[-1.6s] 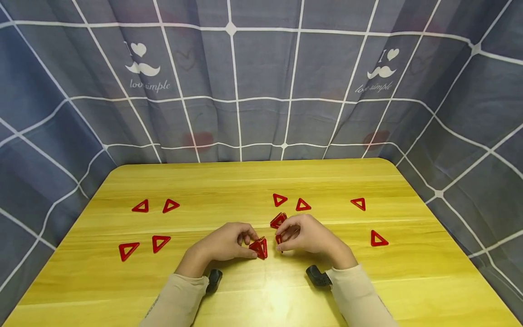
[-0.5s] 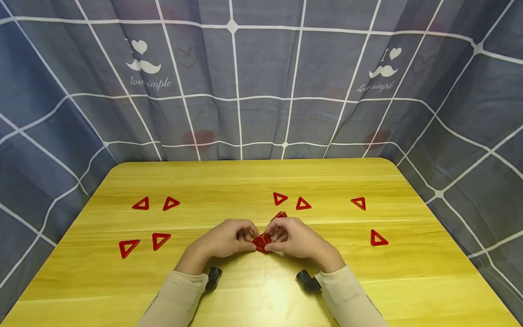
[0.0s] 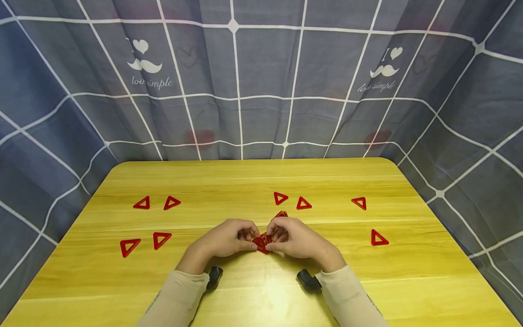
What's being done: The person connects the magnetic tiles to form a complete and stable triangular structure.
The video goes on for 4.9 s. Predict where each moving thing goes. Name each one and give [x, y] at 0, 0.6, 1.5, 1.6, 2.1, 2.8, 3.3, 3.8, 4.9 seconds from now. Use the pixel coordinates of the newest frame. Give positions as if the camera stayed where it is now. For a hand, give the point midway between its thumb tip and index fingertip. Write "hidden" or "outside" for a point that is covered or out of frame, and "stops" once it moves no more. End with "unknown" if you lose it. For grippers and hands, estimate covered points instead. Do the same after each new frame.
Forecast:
red magnetic tile pyramid: [261, 243] [261, 241] [263, 238] [264, 237] [269, 233] stops
red triangular magnetic tile: [161, 239] [161, 239] [161, 239] [161, 239] [161, 239] [161, 239] [174, 240] [206, 236] [245, 249]
left hand: [256, 247] [255, 247] [249, 247] [243, 247] [191, 237] [157, 244] [173, 245] [205, 237] [244, 251]
right hand: [265, 246] [262, 243] [263, 239] [265, 238] [270, 236] [271, 235] unknown

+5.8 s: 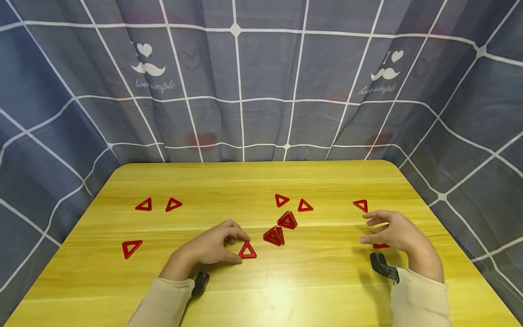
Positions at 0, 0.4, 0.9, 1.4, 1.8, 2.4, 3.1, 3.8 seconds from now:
red triangular magnetic tile: [380, 243] [380, 243] [375, 237] [356, 225] [330, 221] [289, 228] [261, 243] [251, 246]
right hand: [362, 230] [376, 239] [372, 245] [354, 229] [328, 225] [286, 234] [258, 248] [249, 250]

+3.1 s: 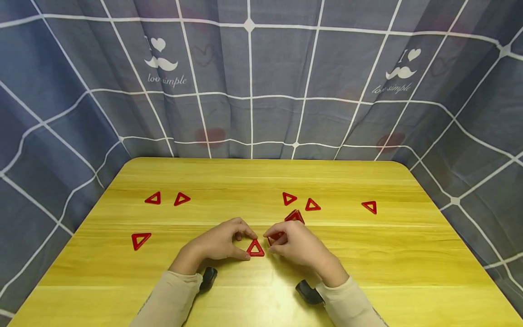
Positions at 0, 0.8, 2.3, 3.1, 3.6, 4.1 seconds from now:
red triangular magnetic tile: [270, 241] [260, 244] stops
red triangular magnetic tile: [181, 199] [181, 199] hidden [183, 200] [186, 203] [213, 211]
left hand: [252, 252] [252, 251] [200, 205] [182, 203] [185, 208] [213, 215]
right hand: [265, 246] [256, 248] stops

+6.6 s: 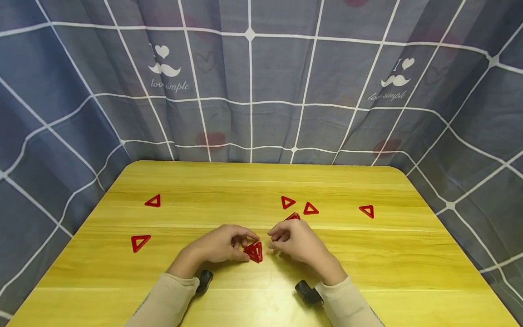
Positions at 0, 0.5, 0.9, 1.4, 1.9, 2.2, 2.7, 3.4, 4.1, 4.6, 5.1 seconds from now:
red triangular magnetic tile: [311, 209] [311, 209] [311, 209] [309, 209] [309, 207] [307, 214] [305, 213] [274, 233] [260, 247] stops
right hand: [268, 244] [308, 220] [305, 213] [305, 214] [305, 211] [303, 214] [301, 214] [270, 238] [256, 253] [255, 256] [253, 257]

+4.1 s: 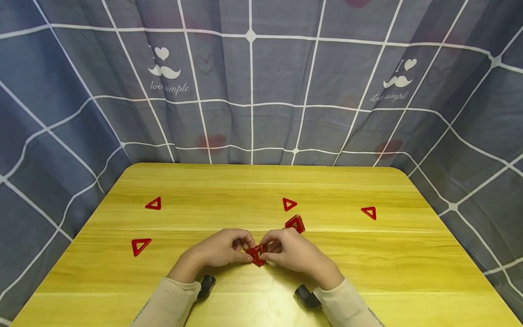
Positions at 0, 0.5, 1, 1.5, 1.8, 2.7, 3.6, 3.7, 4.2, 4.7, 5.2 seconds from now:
red triangular magnetic tile: [257, 256] [256, 256] [256, 255] [259, 251] [262, 247] [272, 244] stops
red triangular magnetic tile: [140, 245] [140, 245] [140, 245] [140, 245] [140, 245] [140, 245] [192, 237] [200, 237] [236, 250] [248, 258] [247, 257]
left hand: [251, 258] [251, 258] [252, 258] [248, 257] [228, 257] [136, 245] [188, 237] [196, 238] [233, 250] [245, 258] [244, 260]
right hand: [259, 257] [258, 260] [255, 260] [258, 251] [262, 248] [273, 245] stops

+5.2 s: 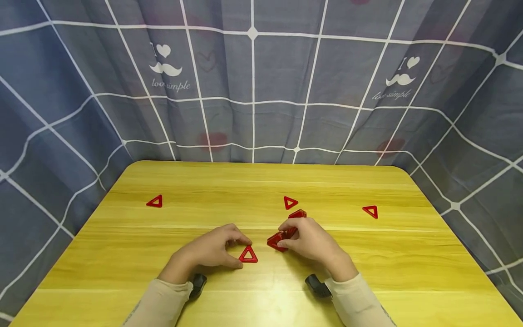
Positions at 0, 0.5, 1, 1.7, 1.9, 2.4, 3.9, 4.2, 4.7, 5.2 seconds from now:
red triangular magnetic tile: [290, 203] [290, 203] [290, 203] [287, 200] [288, 199] [286, 189] [254, 253] stops
right hand: [277, 241] [290, 212] [291, 202] [287, 206] [288, 204] [284, 195] [252, 262] stops

